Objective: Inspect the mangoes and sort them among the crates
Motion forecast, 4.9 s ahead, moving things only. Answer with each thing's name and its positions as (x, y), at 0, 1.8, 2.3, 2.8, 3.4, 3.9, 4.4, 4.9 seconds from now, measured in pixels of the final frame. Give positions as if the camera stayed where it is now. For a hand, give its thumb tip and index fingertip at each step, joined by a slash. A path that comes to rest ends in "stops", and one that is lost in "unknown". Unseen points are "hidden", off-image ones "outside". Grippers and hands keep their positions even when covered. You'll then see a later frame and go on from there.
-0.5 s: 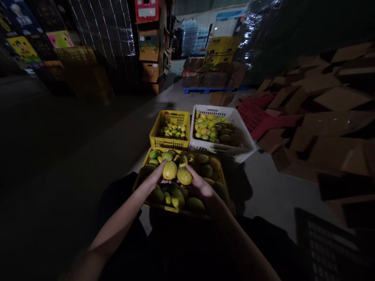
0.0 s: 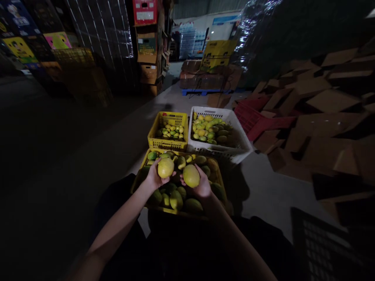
yellow mango: (166, 168) (165, 167) (166, 165) (166, 169) (169, 185) (167, 166) (169, 164) (159, 161)
dull yellow mango: (191, 176) hidden hidden (194, 178) (194, 189) (193, 173) (186, 176) (175, 160)
left hand: (163, 158)/(171, 161) (162, 162)/(168, 159) (164, 159)/(173, 159) (167, 156)/(174, 159) (178, 175)/(178, 182) (163, 156)/(174, 155) (161, 159)/(170, 159) (153, 156)/(157, 154)

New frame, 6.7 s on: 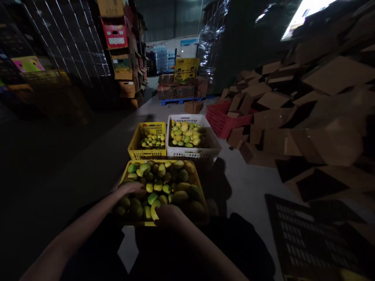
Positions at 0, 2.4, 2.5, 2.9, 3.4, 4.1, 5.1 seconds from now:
large yellow-green mango: hidden (102, 181) (102, 181) (99, 182) (98, 183) (141, 178) (139, 186)
green mango: hidden (126, 183) (126, 183) (126, 183) (128, 180) (154, 178) (147, 189)
right hand: (156, 224)/(156, 215) (159, 215)/(157, 211) (159, 214)/(157, 212) (141, 198)/(139, 189) (132, 186)/(132, 179) (156, 173)/(156, 172) (158, 188)/(152, 180)

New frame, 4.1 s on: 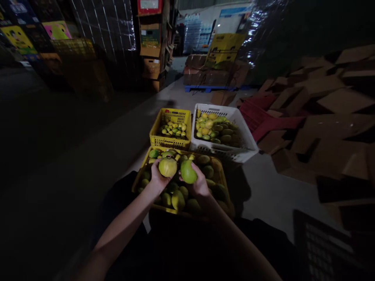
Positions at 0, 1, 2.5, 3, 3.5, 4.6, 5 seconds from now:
large yellow-green mango: (168, 167) (169, 176) (170, 175) (173, 167) (173, 167) (172, 156) (174, 157)
green mango: (188, 172) (190, 186) (189, 184) (187, 176) (187, 176) (190, 162) (191, 162)
left hand: (163, 157)/(166, 155) (166, 160)/(169, 165) (168, 157)/(171, 161) (167, 162)/(172, 158) (167, 159)/(172, 160) (180, 166)/(168, 147) (181, 169)/(173, 148)
right hand: (187, 166)/(184, 164) (193, 184)/(185, 173) (193, 177)/(185, 170) (186, 164)/(186, 169) (187, 163)/(184, 169) (182, 167)/(192, 154) (182, 167)/(196, 157)

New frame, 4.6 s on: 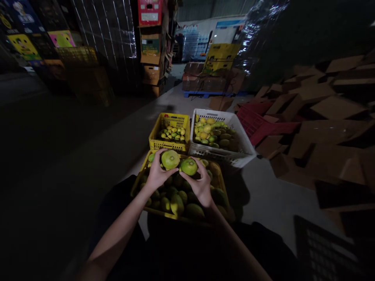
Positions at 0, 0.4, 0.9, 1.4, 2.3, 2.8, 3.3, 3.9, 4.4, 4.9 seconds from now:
large yellow-green mango: (171, 160) (173, 161) (171, 160) (171, 172) (167, 167) (165, 172) (165, 178) stops
green mango: (189, 166) (190, 166) (189, 165) (187, 179) (187, 178) (191, 179) (188, 187) (187, 187) (187, 186) (188, 183)
left hand: (178, 170)/(167, 151) (180, 173)/(172, 152) (167, 158)/(169, 156) (168, 158)/(173, 161) (161, 158)/(168, 158) (164, 160)/(168, 160) (166, 163)/(168, 168) stops
right hand: (181, 171)/(190, 158) (181, 171)/(194, 161) (192, 167)/(193, 161) (183, 173)/(182, 172) (191, 168)/(184, 168) (195, 163)/(187, 173) (189, 169)/(185, 180) (188, 170)/(183, 180) (188, 169)/(185, 181) (192, 168)/(186, 177)

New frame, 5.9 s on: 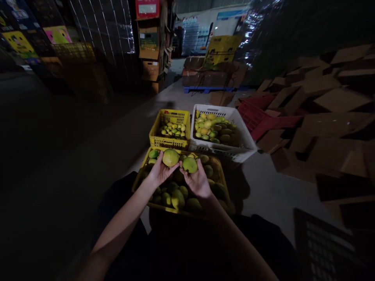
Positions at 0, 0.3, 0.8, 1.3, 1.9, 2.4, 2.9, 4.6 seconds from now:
large yellow-green mango: (171, 158) (164, 159) (162, 163) (165, 164) (164, 164) (164, 160) (167, 156) (144, 162)
left hand: (163, 152)/(173, 152) (157, 153)/(171, 153) (158, 152)/(160, 148) (159, 151)/(162, 144) (160, 152)/(164, 145) (160, 154)/(163, 146) (160, 154)/(166, 149) (138, 156)/(143, 152)
right hand: (194, 159)/(187, 158) (198, 159)/(191, 158) (197, 158)/(195, 154) (195, 158)/(192, 154) (194, 158)/(189, 154) (192, 158)/(187, 155) (190, 159)/(186, 157) (175, 195)/(177, 182)

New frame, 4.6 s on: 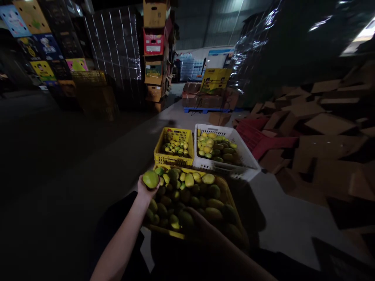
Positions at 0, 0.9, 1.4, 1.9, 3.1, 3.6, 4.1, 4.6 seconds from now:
large yellow-green mango: (151, 180) (170, 209) hidden hidden hidden hidden hidden hidden
small pale yellow mango: hidden hidden hidden hidden (157, 176) (153, 168) (181, 179) (185, 178)
mottled green mango: hidden hidden hidden hidden hidden (175, 178) (199, 181) (203, 181)
left hand: (146, 173)/(150, 169) (170, 194)/(173, 194) (200, 143)/(202, 144) (153, 185)/(152, 188) (150, 167)/(161, 173) (159, 167)/(156, 169) (187, 187)/(181, 176) (191, 188)/(185, 173)
right hand: (185, 217)/(185, 203) (181, 247)/(177, 241) (183, 246)/(182, 235) (189, 237)/(186, 228) (178, 191)/(179, 187) (171, 178)/(175, 174) (192, 187)/(201, 176) (195, 188)/(204, 174)

